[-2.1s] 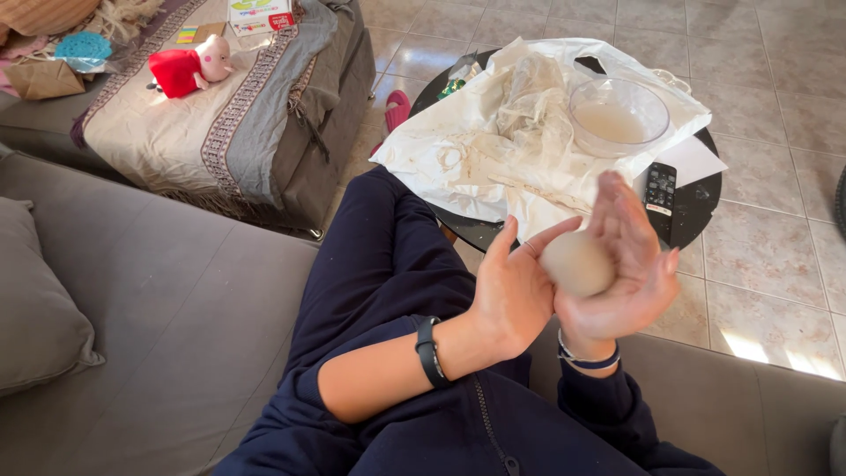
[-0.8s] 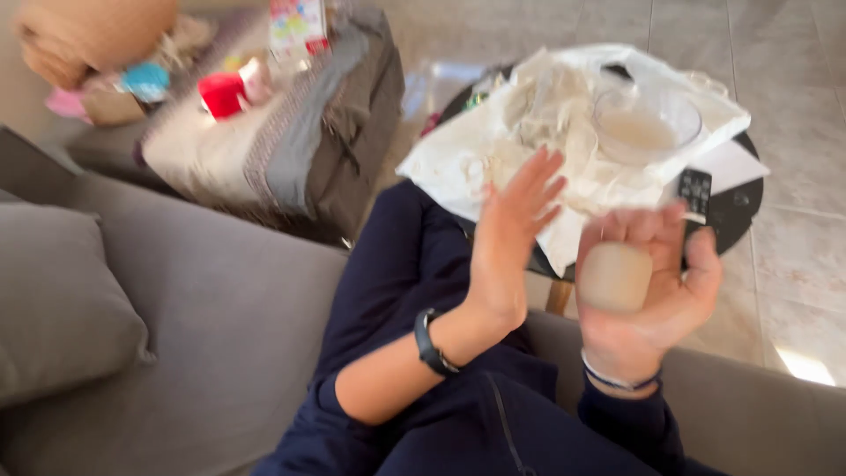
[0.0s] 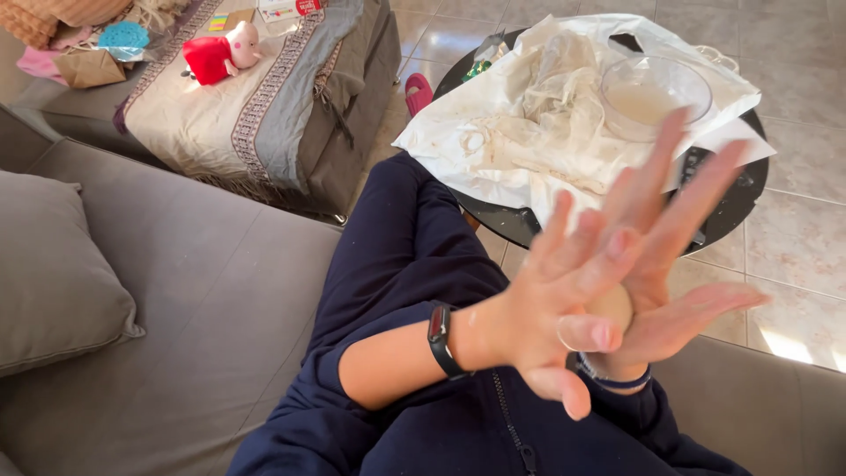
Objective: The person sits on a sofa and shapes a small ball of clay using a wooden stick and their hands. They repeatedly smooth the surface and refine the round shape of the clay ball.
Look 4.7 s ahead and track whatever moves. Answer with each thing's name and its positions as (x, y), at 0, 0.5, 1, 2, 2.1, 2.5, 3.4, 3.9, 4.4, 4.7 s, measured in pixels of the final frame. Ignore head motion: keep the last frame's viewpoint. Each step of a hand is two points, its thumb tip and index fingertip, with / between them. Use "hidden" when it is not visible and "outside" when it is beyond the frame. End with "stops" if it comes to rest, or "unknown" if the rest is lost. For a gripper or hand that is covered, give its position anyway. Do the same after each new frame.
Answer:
beige clay ball: (601, 309) (568, 299) (668, 285) (454, 293) (473, 299) (653, 331) (520, 279) (438, 294) (731, 362) (741, 347)
left hand: (750, 298)/(699, 172) (540, 329)/(549, 214) (618, 371)/(634, 211) (299, 319)/(390, 156) (376, 339)/(452, 169) (607, 406)/(650, 222) (522, 365)/(461, 189) (252, 317)/(312, 130) (698, 464)/(717, 274) (690, 463)/(749, 327)
right hand: (768, 301)/(642, 152) (677, 333)/(607, 188) (755, 261)/(688, 277) (592, 389)/(491, 262) (593, 389)/(499, 261) (783, 362)/(755, 225) (656, 337)/(547, 210) (562, 401)/(479, 273) outside outside

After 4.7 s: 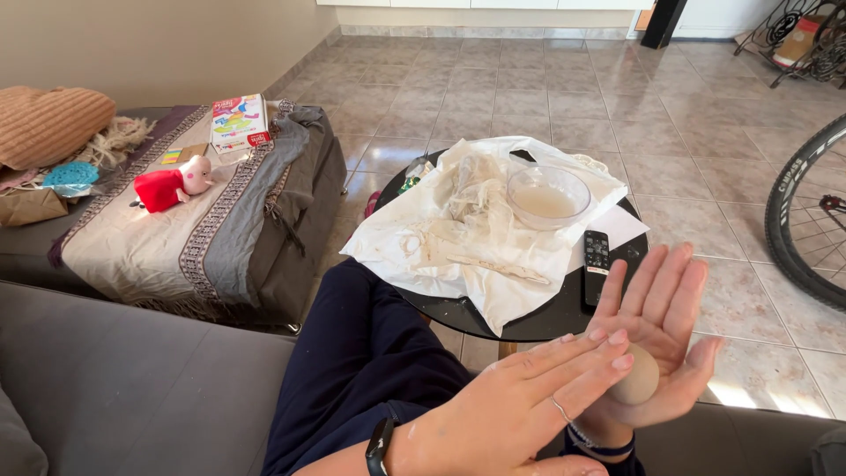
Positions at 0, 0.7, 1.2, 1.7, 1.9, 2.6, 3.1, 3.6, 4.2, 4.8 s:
beige clay ball: (629, 374) (527, 354) (461, 357) (519, 320) (526, 332) (525, 347) (523, 343) (521, 339) (519, 330) (518, 326)
left hand: outside/(612, 352) (570, 453)/(487, 336) (453, 387)/(371, 296) (527, 373)/(552, 328) (510, 352)/(548, 308) (525, 365)/(552, 327) (526, 358)/(556, 323) (521, 368)/(546, 317) (497, 363)/(551, 327) (505, 363)/(538, 299)
right hand: (719, 343)/(701, 258) (601, 368)/(544, 269) (472, 399)/(468, 303) (553, 338)/(516, 288) (549, 350)/(528, 305) (578, 281)/(502, 291) (569, 280)/(507, 293) (541, 286)/(507, 275) (537, 274)/(520, 293) (592, 282)/(499, 272)

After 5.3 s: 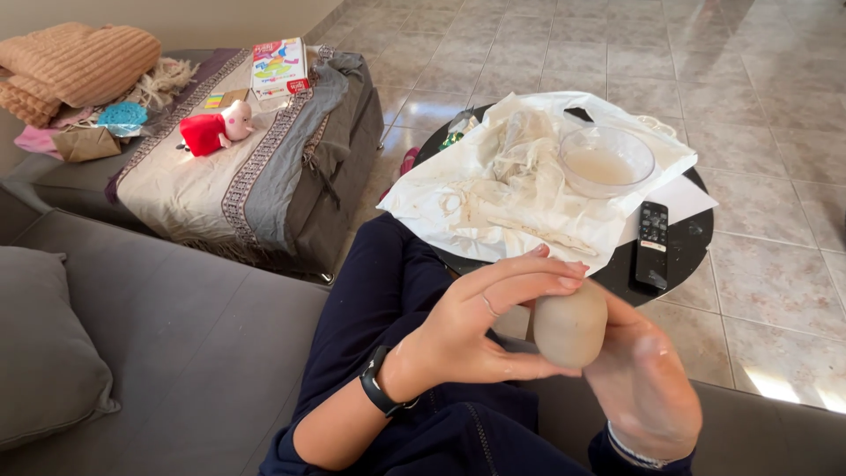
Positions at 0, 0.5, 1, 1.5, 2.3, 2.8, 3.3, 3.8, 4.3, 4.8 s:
beige clay ball: (570, 325) (591, 317) (589, 334) (573, 294) (577, 312) (573, 307) (575, 304) (550, 279) (536, 281) (547, 292)
left hand: (566, 368)/(574, 284) (571, 351)/(601, 291) (583, 367)/(599, 309) (581, 324)/(593, 257) (597, 334)/(599, 287) (574, 313)/(586, 270) (577, 323)/(588, 272) (541, 298)/(557, 249) (553, 304)/(530, 245) (548, 317)/(554, 259)
right hand: (657, 343)/(572, 279) (634, 318)/(587, 266) (630, 296)/(571, 252) (608, 271)/(569, 253) (621, 290)/(566, 271) (603, 312)/(564, 240) (609, 286)/(570, 259) (623, 269)/(591, 220) (576, 232)/(585, 217) (544, 255)/(538, 228)

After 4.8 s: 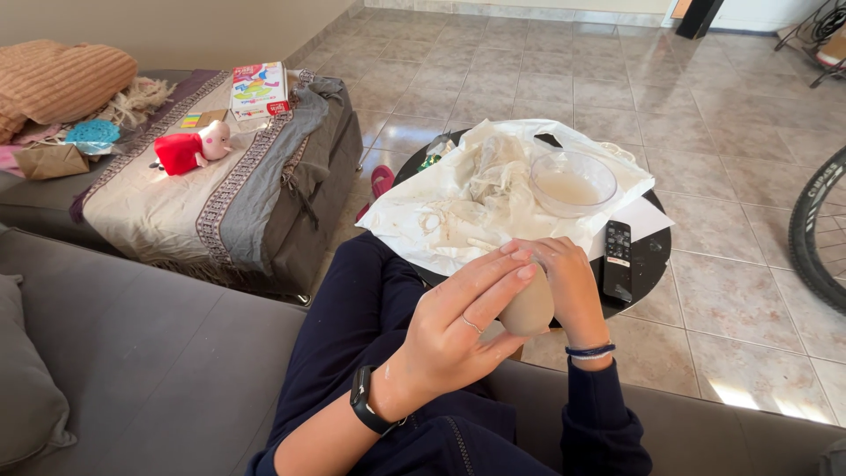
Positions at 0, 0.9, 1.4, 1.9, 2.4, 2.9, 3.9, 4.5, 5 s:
beige clay ball: (525, 299) (507, 279) (514, 289) (513, 280) (528, 292) (552, 317) (551, 329) (533, 318) (549, 338)
wooden sculpting stick: hidden (729, 251) (733, 246) (704, 251) (694, 312) (680, 321) (675, 327) (664, 343) (677, 326)
left hand: (526, 324)/(530, 267) (538, 321)/(502, 240) (539, 339)/(511, 245) (535, 329)/(509, 236) (540, 346)/(526, 237) (561, 371)/(559, 276) (563, 384)/(556, 291) (550, 368)/(535, 276) (562, 393)/(556, 300)
right hand: (522, 269)/(516, 243) (698, 247)/(711, 242) (735, 257)/(724, 254) (750, 268)/(701, 258) (757, 324)/(700, 321) (740, 334)/(688, 328) (742, 336)/(683, 333) (729, 341)/(677, 338) (745, 335)/(691, 334)

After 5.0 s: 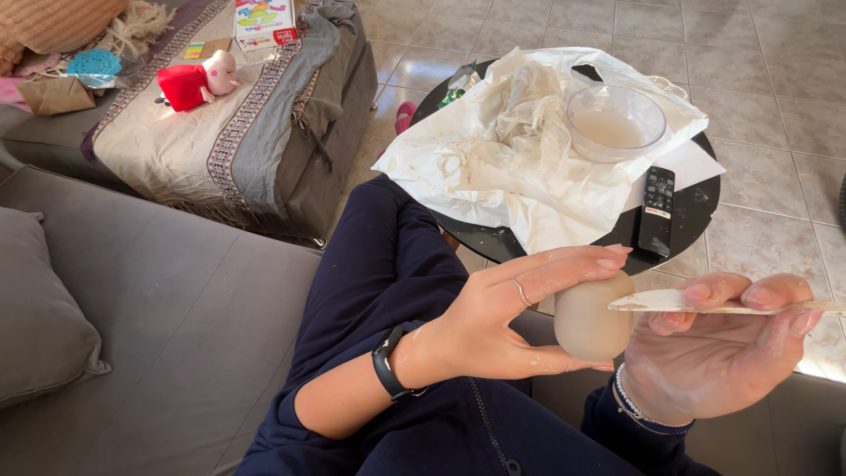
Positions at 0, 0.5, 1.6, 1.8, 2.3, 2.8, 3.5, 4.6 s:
beige clay ball: (594, 315) (579, 312) (588, 322) (586, 320) (571, 310) (560, 305) (575, 318) (584, 334)
wooden sculpting stick: (740, 305) (695, 317) (734, 320) (730, 322) (720, 330) (717, 337) (738, 283) (727, 333)
left hand: (602, 374)/(607, 273) (585, 380)/(584, 275) (593, 390)/(599, 275) (590, 388)/(595, 272) (585, 380)/(575, 261) (579, 372)/(561, 259) (580, 386)/(571, 272) (591, 401)/(592, 291)
right hand: (817, 319)/(751, 313) (767, 309)/(722, 318) (806, 326)/(736, 330) (804, 327)/(736, 333) (792, 333)/(725, 338) (776, 336)/(718, 342) (792, 290)/(739, 308) (829, 348)/(759, 332)

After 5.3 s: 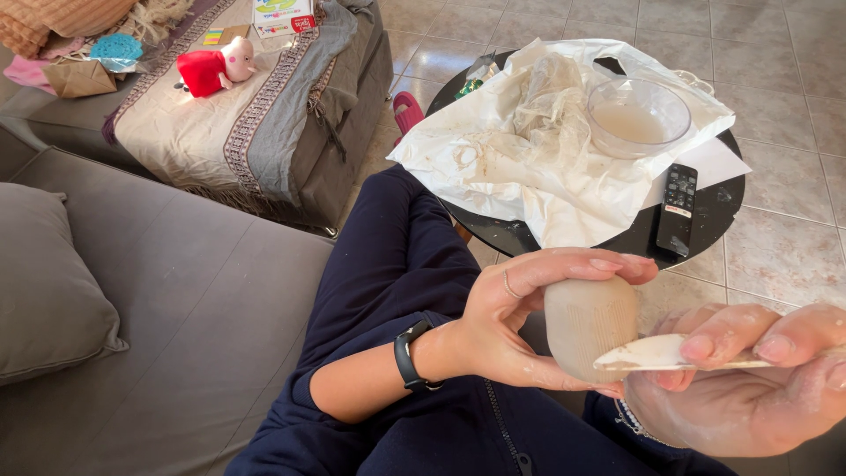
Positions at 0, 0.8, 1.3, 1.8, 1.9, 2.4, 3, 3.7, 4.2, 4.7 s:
beige clay ball: (591, 327) (578, 315) (587, 327) (589, 330) (588, 327) (585, 320) (580, 314) (580, 310) (581, 283) (582, 280)
wooden sculpting stick: (747, 358) (734, 378) (752, 331) (738, 319) (735, 323) (738, 339) (739, 352) (765, 347) (796, 336) (790, 335)
left hand: (599, 397)/(595, 286) (590, 382)/(582, 276) (598, 392)/(583, 294) (594, 396)/(589, 301) (595, 395)/(590, 297) (600, 387)/(578, 291) (591, 384)/(572, 287) (590, 381)/(575, 275) (602, 333)/(607, 236) (600, 350)/(582, 243)
right hand: outside/(775, 357) (845, 387)/(769, 380) outside/(795, 335) outside/(770, 322) (845, 331)/(768, 322) (845, 342)/(771, 332) outside/(780, 347) outside/(791, 349) outside/(807, 344) outside/(807, 340)

